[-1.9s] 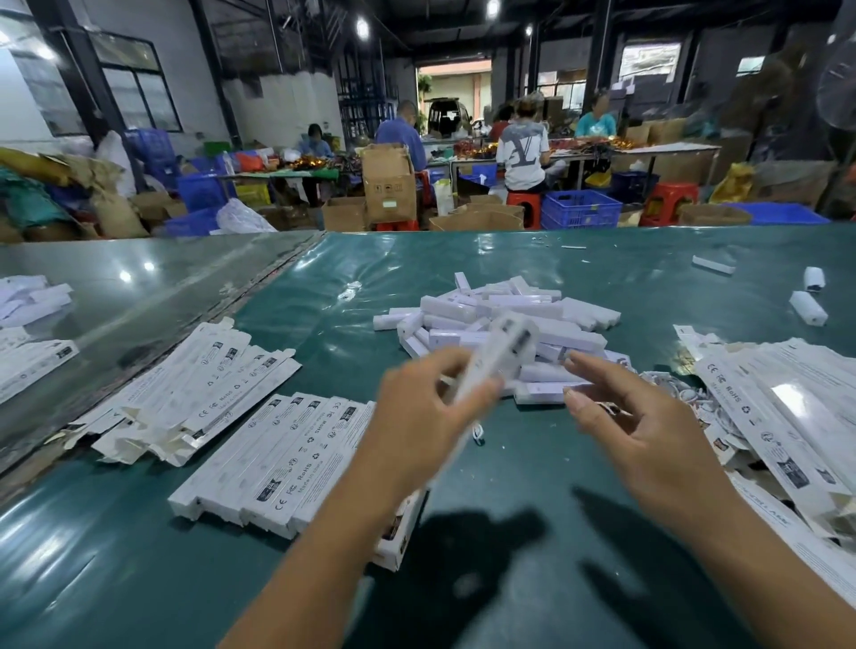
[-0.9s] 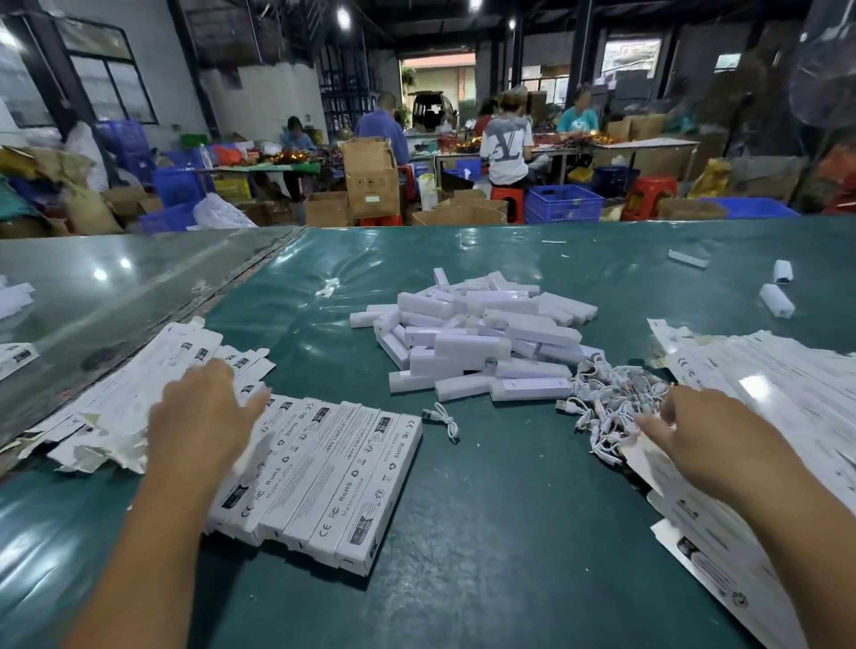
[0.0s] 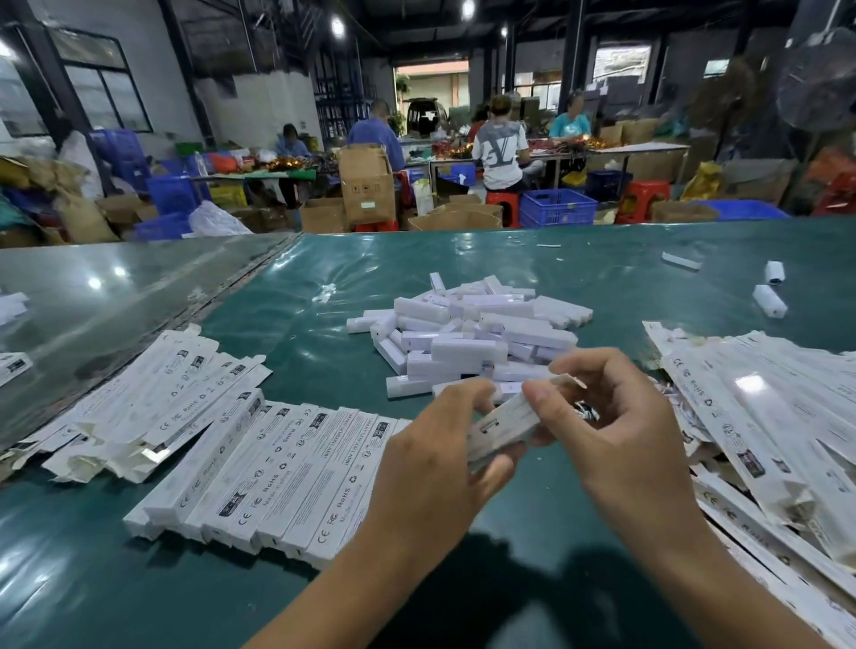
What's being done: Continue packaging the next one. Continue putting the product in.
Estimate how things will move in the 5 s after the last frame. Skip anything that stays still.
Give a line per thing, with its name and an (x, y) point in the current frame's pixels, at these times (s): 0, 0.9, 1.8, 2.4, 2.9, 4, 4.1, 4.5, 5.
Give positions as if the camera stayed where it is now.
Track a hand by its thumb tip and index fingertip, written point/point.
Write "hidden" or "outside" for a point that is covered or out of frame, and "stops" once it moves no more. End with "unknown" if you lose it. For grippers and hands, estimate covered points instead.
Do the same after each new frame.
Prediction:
white printed carton: (508, 422) (481, 434) (492, 436) (501, 450) (502, 457) (408, 440) (410, 438) (439, 419) (465, 442)
white stick lamp: (539, 335) (539, 335) (539, 335) (539, 335) (539, 335) (548, 307) (532, 347) (525, 404) (545, 401)
left hand: (512, 442)/(491, 390) (510, 454)/(516, 442) (513, 452)/(523, 406) (524, 466)/(530, 410) (525, 483)/(503, 418) (459, 403)/(448, 386) (450, 409)/(446, 367) (470, 431)/(471, 412) (487, 465)/(491, 374)
right hand: (534, 387)/(553, 365) (549, 383)/(524, 378) (535, 389)/(507, 379) (549, 385)/(522, 349) (564, 401)/(522, 368) (553, 324)/(556, 323) (539, 356)/(543, 356) (539, 388)/(522, 404) (560, 373)/(549, 395)

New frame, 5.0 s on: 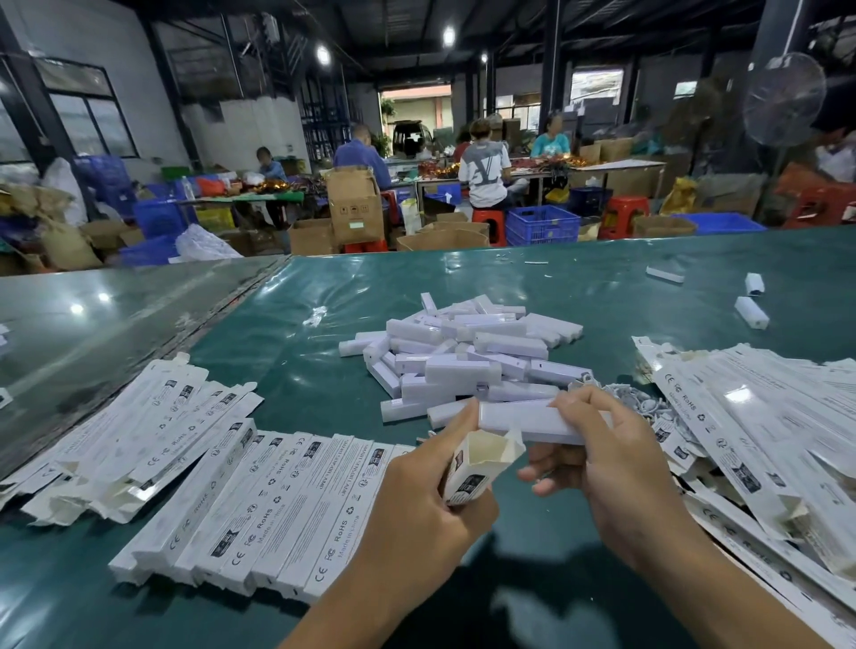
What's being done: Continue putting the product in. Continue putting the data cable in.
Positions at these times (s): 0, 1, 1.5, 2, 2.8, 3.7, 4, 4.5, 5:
white printed carton: (467, 475) (430, 448) (455, 477) (471, 472) (407, 473) (442, 504) (438, 491) (424, 445) (445, 463)
white stick lamp: (542, 423) (544, 431) (537, 446) (509, 442) hidden hidden hidden hidden hidden
coiled white data cable: hidden hidden hidden hidden (449, 452) (494, 459) (487, 446) (551, 389) (489, 442)
left hand: (487, 492)/(487, 398) (449, 462)/(439, 424) (509, 489)/(483, 440) (523, 481)/(489, 460) (444, 419)/(418, 413) (495, 459)/(488, 462) (486, 459)/(478, 448) (480, 439)/(447, 431) (496, 465)/(443, 459)
right hand: (555, 394)/(546, 418) (566, 395)/(561, 425) (550, 419)/(540, 443) (514, 455)/(512, 426) (427, 449)/(458, 439) (495, 446)/(495, 439) (481, 461)/(470, 430) (556, 397)/(556, 387) (487, 443)/(492, 439)

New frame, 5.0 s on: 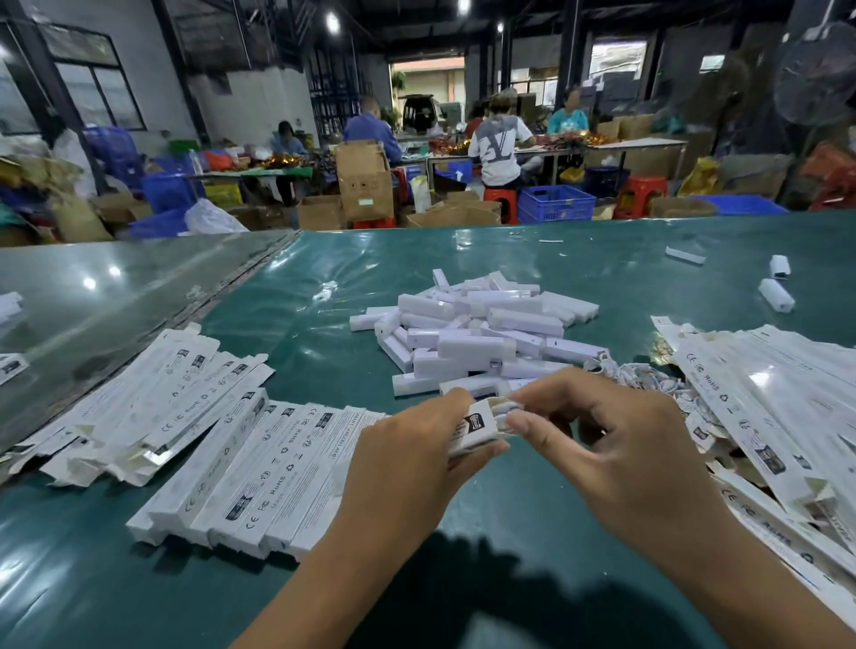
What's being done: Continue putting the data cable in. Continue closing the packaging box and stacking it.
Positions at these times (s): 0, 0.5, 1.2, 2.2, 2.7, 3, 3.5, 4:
white printed carton: (461, 435) (483, 436) (492, 425) (478, 453) (504, 445) (504, 455) (509, 460) (497, 454)
left hand: (514, 438)/(459, 431) (534, 439)/(494, 418) (531, 433)/(526, 408) (499, 422)/(482, 368) (540, 437)/(516, 379) (522, 440)/(482, 366) (531, 439)/(511, 369) (521, 437)/(507, 377)
right hand: (507, 414)/(512, 410) (524, 405)/(528, 410) (531, 421)/(505, 396) (507, 423)/(491, 390) (548, 383)/(501, 379) (527, 403)/(506, 381) (545, 392)/(512, 376) (529, 409)/(509, 371)

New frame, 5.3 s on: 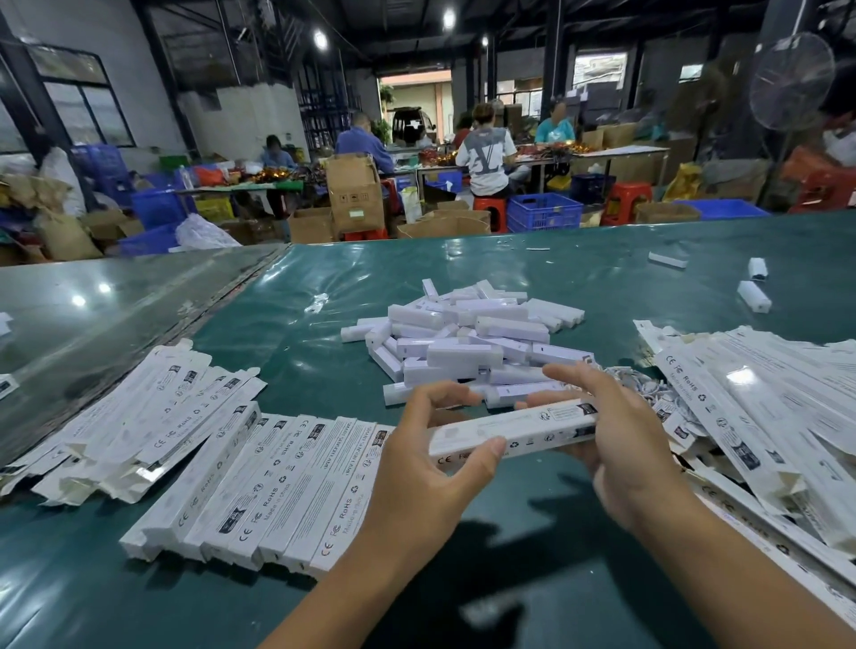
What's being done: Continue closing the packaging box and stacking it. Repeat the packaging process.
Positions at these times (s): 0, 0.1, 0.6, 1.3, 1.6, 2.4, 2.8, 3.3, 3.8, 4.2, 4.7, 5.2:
white printed carton: (512, 432) (509, 437) (473, 420) (230, 454) (227, 461) (192, 472) stops
white printed carton: (716, 411) (716, 411) (716, 411) (716, 411) (716, 411) (725, 389) (549, 405) (501, 407) (499, 403) (502, 403) (504, 421) (500, 426)
left hand: (500, 439)/(477, 395) (510, 450)/(478, 400) (460, 440)/(434, 419) (258, 458)/(231, 412) (235, 464)/(219, 413) (449, 439)/(443, 405) (569, 520)/(516, 399) (496, 457)/(499, 432) (502, 443)/(493, 414) (497, 448)/(490, 422) (497, 461)/(492, 429) (493, 461)/(489, 435)
right hand: (572, 364)/(540, 372) (560, 373)/(528, 385) (547, 371)/(518, 399) (560, 363)/(545, 393) (598, 381)/(619, 366) (677, 376)/(733, 360) (501, 403)/(507, 392) (522, 402)/(570, 350) (522, 396)/(535, 358) (544, 374)/(527, 376) (531, 373)/(510, 371) (543, 376)/(504, 383)

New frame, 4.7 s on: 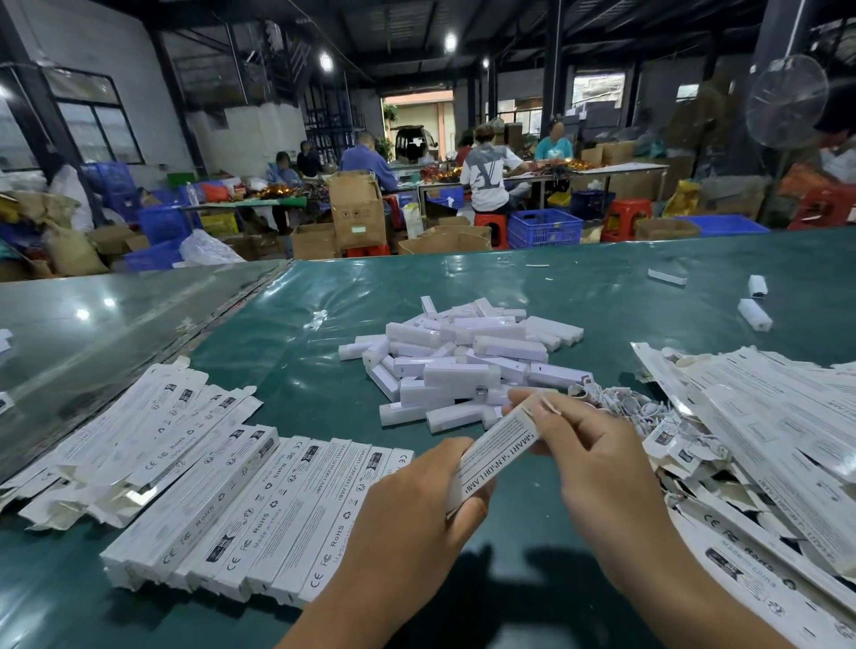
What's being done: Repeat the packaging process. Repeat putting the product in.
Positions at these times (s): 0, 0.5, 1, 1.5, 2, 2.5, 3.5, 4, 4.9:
white printed carton: (490, 458) (485, 463) (488, 464) (500, 489) (504, 516) (432, 473) (449, 461) (452, 463) (496, 496)
white stick lamp: (461, 375) (461, 375) (461, 375) (461, 375) (461, 375) (461, 375) (596, 337) (562, 420) (555, 425)
left hand: (491, 488)/(487, 454) (487, 488)/(483, 461) (489, 487)/(485, 456) (509, 508)/(509, 476) (521, 527)/(508, 483) (473, 454)/(480, 433) (498, 463)/(480, 481) (495, 474)/(478, 475) (548, 503)/(532, 507)
right hand: (525, 398)/(504, 395) (536, 403)/(497, 408) (539, 405)/(501, 406) (530, 424)/(518, 349) (531, 460)/(474, 401) (511, 461)/(490, 447) (628, 318)/(613, 331) (585, 389)/(573, 406) (549, 421)/(568, 379)

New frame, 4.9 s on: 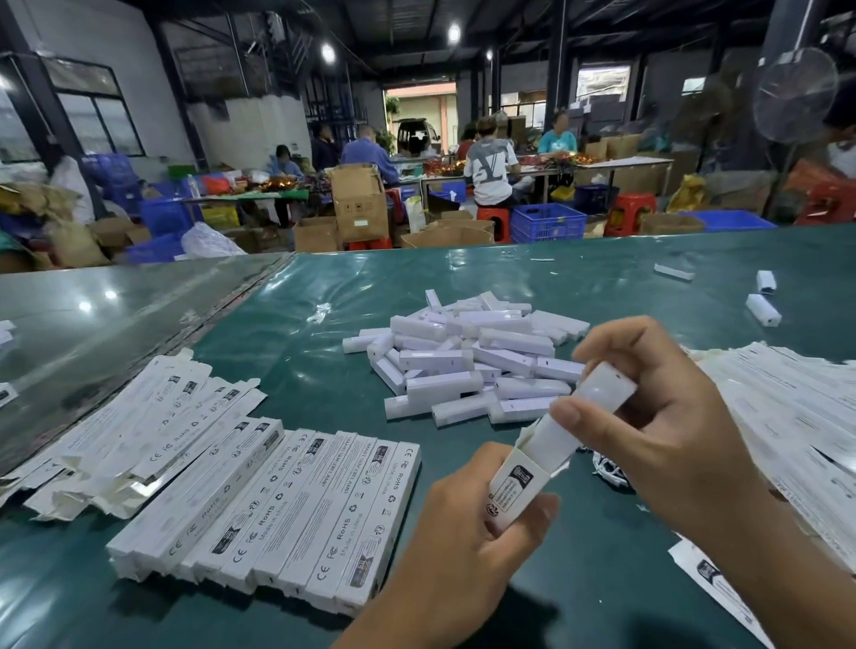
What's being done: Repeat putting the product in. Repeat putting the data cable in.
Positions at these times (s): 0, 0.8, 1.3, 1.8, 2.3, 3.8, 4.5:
white printed carton: (512, 491) (468, 462) (461, 467) (474, 474) (458, 479) (500, 471) (486, 469)
coiled white data cable: hidden hidden hidden (575, 423) (535, 447) (513, 422) hidden
left hand: (560, 498)/(545, 502) (517, 473)/(502, 457) (507, 456)/(488, 450) (526, 468)/(501, 458) (506, 458)/(503, 466) (548, 486)/(532, 480) (544, 478)/(531, 463)
right hand: (566, 414)/(584, 372) (566, 430)/(579, 409) (576, 430)/(581, 422) (565, 425)/(570, 420) (541, 434)/(554, 440) (519, 431)/(514, 418) (510, 437)/(504, 419)

